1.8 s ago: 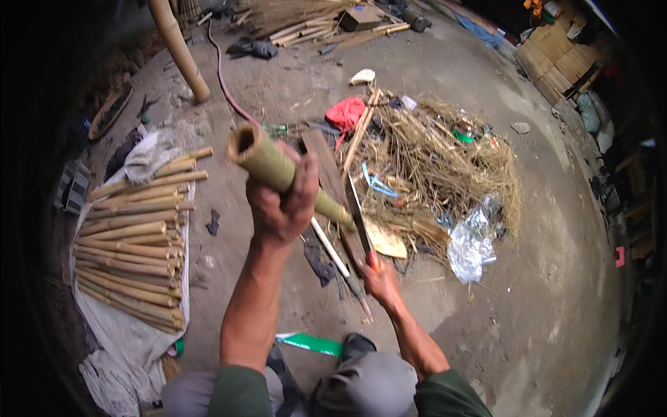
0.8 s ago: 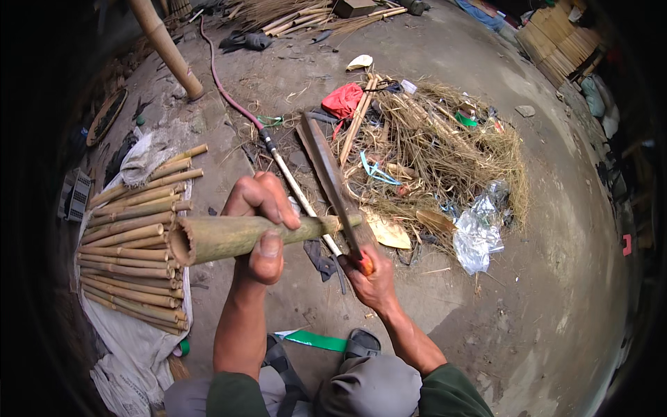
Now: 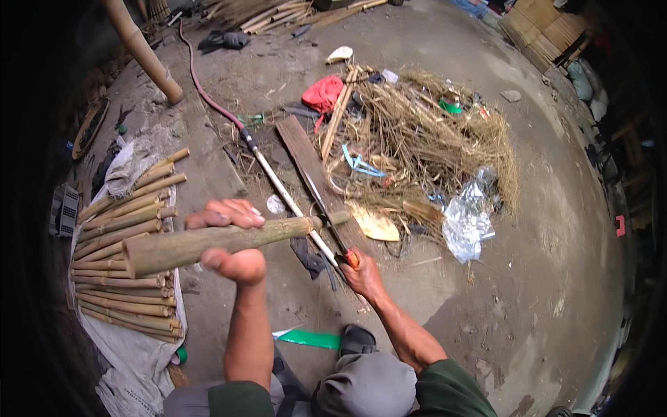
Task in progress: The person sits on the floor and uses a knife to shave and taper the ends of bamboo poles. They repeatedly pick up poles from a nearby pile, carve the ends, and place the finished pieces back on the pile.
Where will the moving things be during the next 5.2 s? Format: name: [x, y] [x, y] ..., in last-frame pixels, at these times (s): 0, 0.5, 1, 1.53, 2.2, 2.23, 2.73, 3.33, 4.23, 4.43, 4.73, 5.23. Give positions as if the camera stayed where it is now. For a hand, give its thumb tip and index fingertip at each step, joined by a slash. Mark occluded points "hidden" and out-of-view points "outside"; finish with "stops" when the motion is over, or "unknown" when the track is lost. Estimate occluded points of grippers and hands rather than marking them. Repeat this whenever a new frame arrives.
large knife with orange handle: [327, 219] [357, 224] [359, 222] [352, 224] [349, 218] [349, 219] [350, 219] [354, 216] [366, 219] [360, 218] [361, 218] [359, 228]
green bamboo pole: [250, 238] [176, 187] [193, 398] [188, 406] [182, 414] [183, 415] [190, 414] outside stops
left hand: [210, 255]/[227, 217] [205, 184]/[209, 188] [169, 388]/[172, 391] [187, 356]/[180, 363] [191, 367]/[184, 373] [192, 369]/[185, 375] [201, 384]/[193, 389] [200, 396]/[189, 400] [172, 318]/[170, 325] [166, 316]/[167, 324] [151, 315]/[157, 315] [143, 320]/[139, 313]
right hand: [343, 259]/[351, 257] [361, 260]/[367, 259] [364, 251]/[373, 250] [353, 260]/[366, 256] [358, 255]/[374, 244] [358, 256]/[373, 244] [358, 256]/[373, 244] [356, 253]/[371, 244] [365, 243]/[371, 235] [361, 246]/[368, 239] stops

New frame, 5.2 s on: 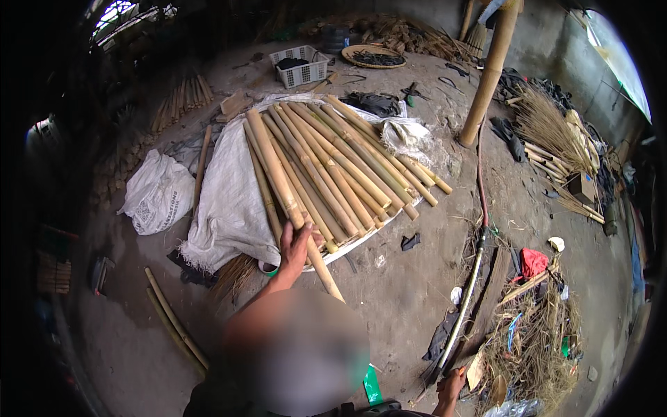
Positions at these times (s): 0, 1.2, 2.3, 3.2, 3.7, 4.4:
green bamboo pole: [173, 318] [173, 318] [173, 318] [182, 323] [236, 254] [255, 241]
yellow-green bamboo pole: [170, 328] [170, 328] [170, 328] [170, 328] [229, 261] [257, 250]
tan bamboo pole: [290, 203] [235, 268] [204, 304] [189, 327] [232, 257] [239, 249]
left hand: [307, 228]/[307, 218] [249, 273]/[243, 280] [216, 305]/[201, 304] [209, 338]/[195, 341] [250, 266]/[237, 262] [341, 230]/[339, 205]

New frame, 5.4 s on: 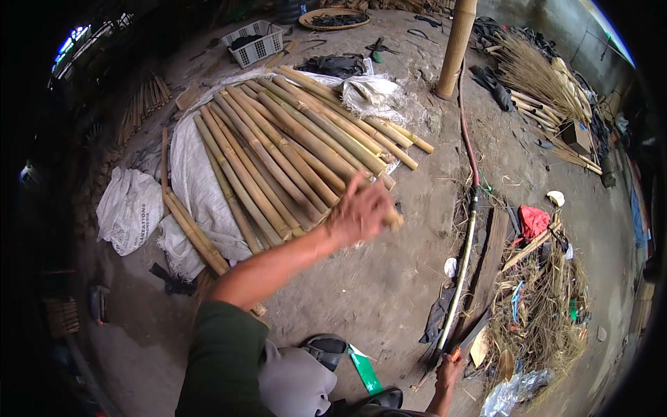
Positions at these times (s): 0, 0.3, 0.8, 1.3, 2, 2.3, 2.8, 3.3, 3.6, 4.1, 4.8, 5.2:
large knife with orange handle: [472, 334] [474, 336] [473, 341] [476, 343] [500, 324] [473, 325] [483, 316] [475, 322] [473, 328] [467, 324] [452, 316] [471, 326]
pale tan bamboo pole: [333, 158] [352, 225] [349, 230] [439, 218] [479, 297] [458, 316] [447, 322] [445, 331] [447, 335] [441, 328] stops
left hand: [385, 222]/[389, 203] [372, 334]/[385, 325] [356, 201]/[332, 190] [513, 162]/[503, 163] [558, 342]/[542, 329] [516, 376]/[505, 356] [494, 375]/[481, 365] [491, 396]/[477, 378] [491, 408]/[480, 384] [481, 390]/[479, 360] [497, 380]/[488, 355] [484, 385]/[484, 367]
right hand: [447, 354]/[453, 355] [452, 351]/[452, 355] [451, 358]/[453, 355] [454, 363]/[452, 365] [465, 365]/[471, 362] [458, 359]/[466, 356] [450, 361]/[460, 355] [448, 364]/[455, 361] [451, 365]/[458, 361] [444, 363]/[452, 360] [440, 372]/[449, 366] [446, 367]/[454, 364]

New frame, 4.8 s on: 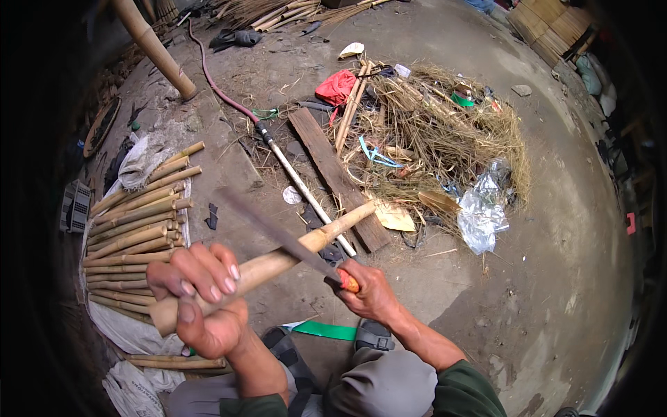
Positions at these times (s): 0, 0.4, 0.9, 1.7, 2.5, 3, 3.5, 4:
large knife with orange handle: [287, 240] [321, 226] [332, 232] [321, 233] [365, 219] [314, 220] [334, 231] [332, 219]
pale tan bamboo pole: [273, 264] [278, 264] [283, 265] [281, 269] [283, 280] [277, 279] [294, 263] [294, 263]
left hand: [185, 301]/[180, 283] [180, 312]/[182, 296] [198, 315]/[201, 298] [172, 310]/[189, 306] [211, 325]/[211, 313] [162, 334]/[179, 313] [206, 318]/[212, 303] [213, 312]/[211, 298]
right hand: [339, 284]/[340, 273] [345, 275]/[351, 265] [352, 271]/[358, 262] [343, 273]/[349, 264] [363, 264]/[370, 260] [341, 272]/[349, 263] [354, 281]/[358, 270] [353, 267]/[360, 258]

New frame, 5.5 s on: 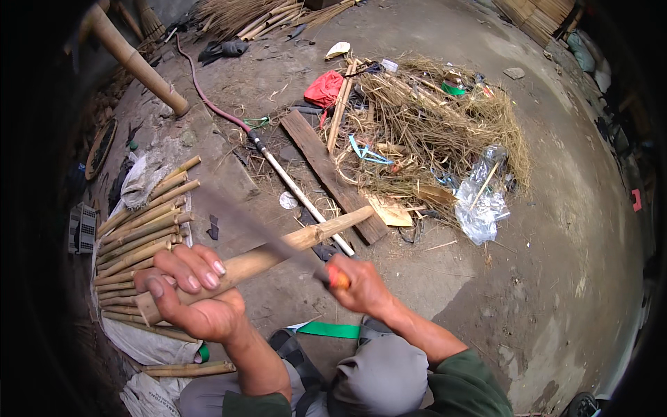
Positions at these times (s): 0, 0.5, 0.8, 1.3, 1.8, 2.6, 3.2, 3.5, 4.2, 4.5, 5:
large knife with orange handle: [273, 238] [348, 214] [363, 216] [364, 214] [341, 214] [378, 216] [384, 209] stops
pale tan bamboo pole: [266, 257] [227, 285] [261, 241] [251, 218] [247, 208] [228, 182] [178, 387] [197, 386] [177, 383] stops
grey-green bamboo pole: hidden hidden hidden hidden hidden [152, 323] [152, 323] [152, 323] [148, 322] [150, 324] [153, 349]
left hand: [152, 276]/[174, 281] [163, 304]/[182, 302] [135, 256]/[146, 249] [137, 222]/[137, 228] [141, 203]/[131, 210] [279, 181]/[266, 180] [178, 379]/[177, 382] [202, 381]/[199, 390] [177, 314]/[181, 322] [174, 328]/[183, 326] [184, 347]/[178, 352]
right hand: [326, 281]/[330, 271] [362, 261]/[367, 257] [369, 257]/[373, 252] [369, 251]/[374, 250] [368, 251]/[373, 250] [382, 250]/[389, 254] [392, 245]/[400, 248] stops

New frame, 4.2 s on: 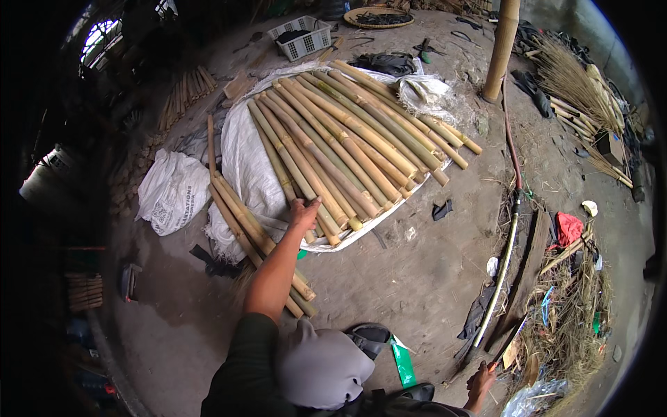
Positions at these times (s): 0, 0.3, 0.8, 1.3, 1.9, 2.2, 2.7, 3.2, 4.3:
grey-green bamboo pole: [293, 172] [292, 175] [263, 190] [269, 191] [258, 223] stops
yellowish bamboo pole: [281, 175] [281, 175] [281, 175] [281, 175] [280, 174] [270, 178] [434, 296] [437, 327] [472, 277]
left hand: [317, 199]/[307, 204] [298, 201]/[303, 207] [282, 219]/[267, 212] [290, 220]/[283, 210] [300, 211]/[289, 212] [283, 202]/[288, 210] [358, 312]/[362, 296] [362, 320]/[369, 307] [464, 214]/[469, 194]
right hand: [485, 363]/[484, 369] [484, 362]/[484, 369] [484, 362]/[484, 369] [484, 363]/[483, 369] [484, 362]/[483, 369] [484, 362]/[483, 369] [475, 361]/[473, 369] [475, 360]/[474, 363] [469, 363]/[469, 364]

